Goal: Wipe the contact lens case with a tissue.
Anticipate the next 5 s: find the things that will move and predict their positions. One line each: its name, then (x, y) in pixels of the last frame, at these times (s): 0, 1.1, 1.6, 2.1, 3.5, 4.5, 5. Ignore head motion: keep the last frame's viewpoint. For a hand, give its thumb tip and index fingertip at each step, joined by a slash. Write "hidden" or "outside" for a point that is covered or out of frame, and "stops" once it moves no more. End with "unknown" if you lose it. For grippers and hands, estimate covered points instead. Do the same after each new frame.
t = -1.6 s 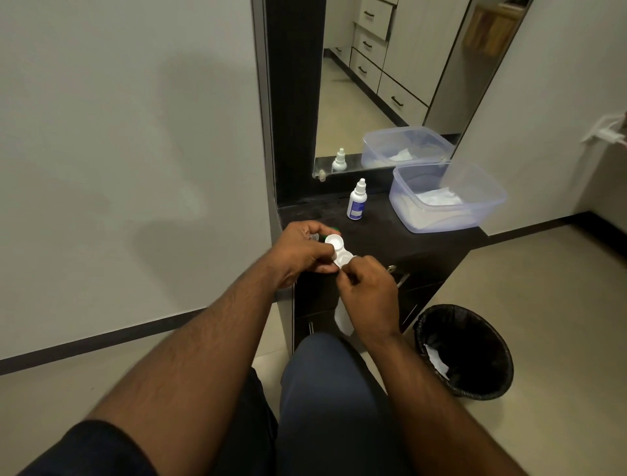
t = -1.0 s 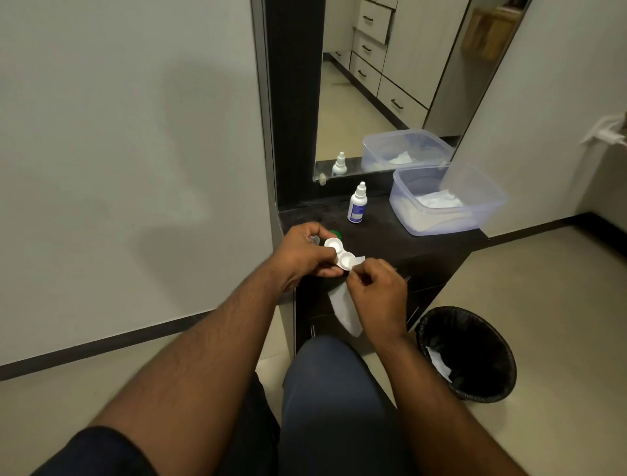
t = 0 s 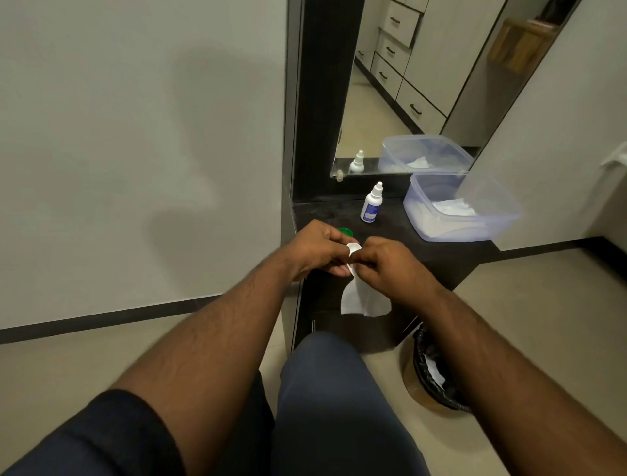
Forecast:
white tissue: (362, 296) (358, 285) (358, 316) (372, 260) (365, 244) (372, 280) (370, 283)
right hand: (353, 263)/(345, 258) (371, 256)/(369, 248) (371, 278)/(366, 272) (373, 258)/(365, 244) (364, 261)/(359, 255) (376, 269)/(359, 251) (366, 264)/(357, 254)

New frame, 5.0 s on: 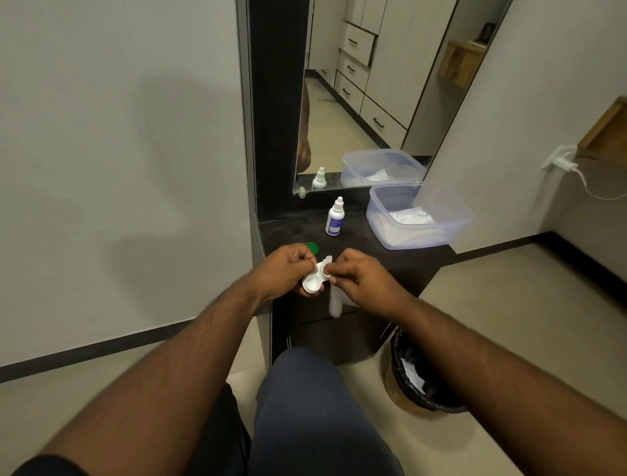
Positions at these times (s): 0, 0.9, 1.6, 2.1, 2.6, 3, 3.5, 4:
white contact lens case: (317, 278) (317, 279) (318, 277) (318, 280) (320, 285) (320, 282) (318, 287) (316, 290)
white tissue: (336, 295) (326, 270) (329, 295) (327, 273) (333, 275) (336, 305) (325, 279) (324, 290)
left hand: (314, 264)/(318, 266) (313, 270)/(316, 269) (310, 276)/(310, 270) (314, 271)/(318, 270) (313, 281)/(319, 278) (315, 274)/(319, 274) (323, 278)/(322, 279) (313, 285)/(326, 255)
right hand: (331, 278)/(322, 268) (336, 282)/(334, 278) (338, 268)/(332, 264) (344, 289)/(328, 272) (336, 297)/(332, 281) (343, 277)/(333, 268) (329, 280)/(316, 274) (323, 288)/(316, 284)

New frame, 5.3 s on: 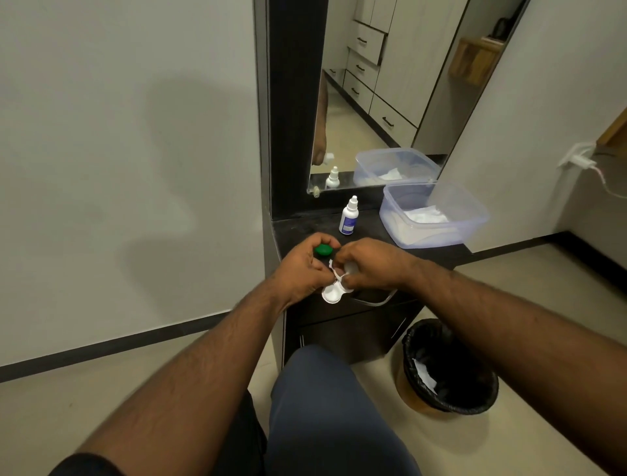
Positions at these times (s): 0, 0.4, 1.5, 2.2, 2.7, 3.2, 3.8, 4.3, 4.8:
white contact lens case: (338, 288) (338, 285) (334, 274) (336, 276) (335, 268) (335, 273) (336, 279) (337, 277) (335, 270)
white tissue: (347, 274) (350, 270) (389, 282) (343, 262) (333, 289) (340, 260) (332, 255) (358, 301) (354, 312)
left hand: (330, 283)/(339, 251) (329, 281)/(334, 259) (327, 262)/(330, 275) (328, 272)/(334, 275) (331, 275)/(334, 275) (328, 266)/(332, 273) (330, 272)/(335, 275) (328, 273)/(334, 277) (325, 266)/(332, 266)
right hand: (343, 282)/(341, 277) (346, 275)/(350, 276) (368, 258)/(365, 255) (340, 276)/(343, 276) (335, 261)/(334, 260) (343, 276)/(341, 270) (337, 267)/(329, 259) (347, 264)/(346, 265) (341, 281)/(341, 281)

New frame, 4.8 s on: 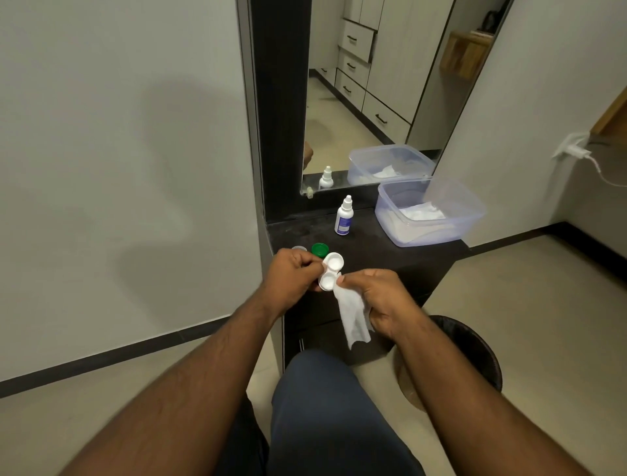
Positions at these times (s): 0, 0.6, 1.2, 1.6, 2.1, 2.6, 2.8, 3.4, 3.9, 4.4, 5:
white contact lens case: (331, 272) (337, 272) (330, 245) (337, 271) (337, 282) (328, 273) (327, 273) (325, 270) stops
white tissue: (353, 314) (353, 311) (346, 302) (350, 286) (350, 293) (354, 305) (348, 296) (340, 300) (345, 302) (343, 302) (334, 284)
left hand: (321, 268)/(328, 268) (330, 272)/(335, 271) (326, 252)/(327, 249) (331, 278)/(337, 265) (331, 284)/(336, 275) (322, 274)/(323, 262) (320, 278)/(326, 247) (322, 276)/(325, 256) (322, 272)/(321, 256) stops
right hand: (338, 283)/(338, 283) (343, 275)/(342, 273) (347, 268)/(345, 266) (348, 258)/(347, 257) (340, 262)/(341, 253) (343, 280)/(339, 268) (341, 278)/(339, 269) (340, 282)/(340, 273) (341, 281)/(340, 274) (341, 279)/(339, 272) (333, 282)/(333, 278)

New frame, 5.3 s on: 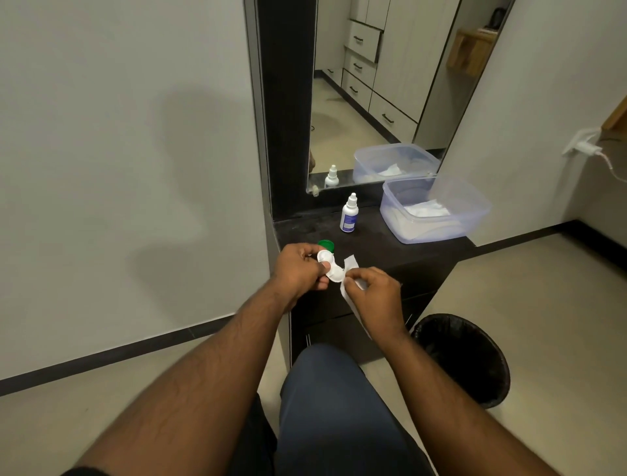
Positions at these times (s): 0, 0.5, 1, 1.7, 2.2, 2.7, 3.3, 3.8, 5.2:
white tissue: (350, 293) (351, 302) (346, 301) (337, 275) (343, 272) (350, 296) (343, 273) (336, 273) (337, 276)
left hand: (326, 265)/(324, 251) (328, 264)/(323, 249) (328, 265)/(323, 249) (325, 271)/(326, 253) (328, 272)/(324, 257) (327, 273)/(325, 258) (321, 270)/(325, 258) (322, 270)/(327, 260) (322, 270)/(328, 263)
right hand: (348, 277)/(347, 272) (347, 273)/(343, 272) (347, 279)/(345, 276) (335, 280)/(335, 275) (342, 273)/(341, 268) (351, 271)/(348, 266) (344, 269)/(337, 267) (337, 270)/(332, 269) (338, 274)/(333, 275)

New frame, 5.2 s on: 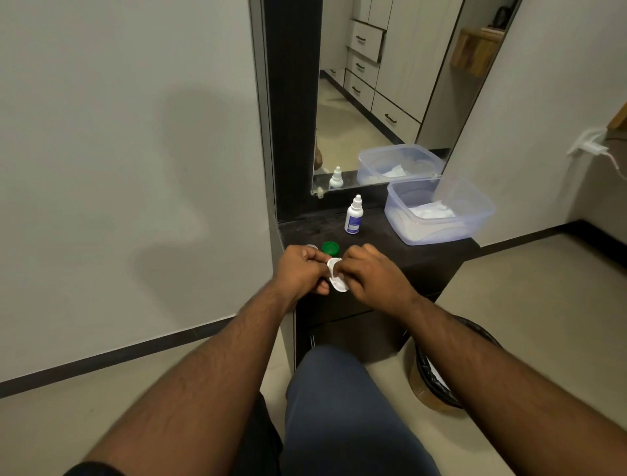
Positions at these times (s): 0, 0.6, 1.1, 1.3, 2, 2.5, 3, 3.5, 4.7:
white tissue: (342, 278) (346, 269) (350, 275) (365, 293) (356, 275) (331, 262) (336, 265) (346, 272) (336, 269)
left hand: (327, 272)/(333, 265) (325, 275)/(332, 266) (326, 274)/(332, 265) (326, 274)/(333, 264) (328, 274)/(331, 264) (331, 277)/(328, 265) (329, 279)/(330, 265) (330, 279)/(333, 267) (327, 280)/(325, 255)
right hand: (343, 276)/(338, 277) (347, 287)/(346, 283) (349, 289)/(352, 289) (355, 281)/(352, 280) (354, 269)/(343, 258) (335, 276)/(334, 272) (341, 270)/(341, 268) (342, 276)/(341, 272) (340, 279)/(333, 274)

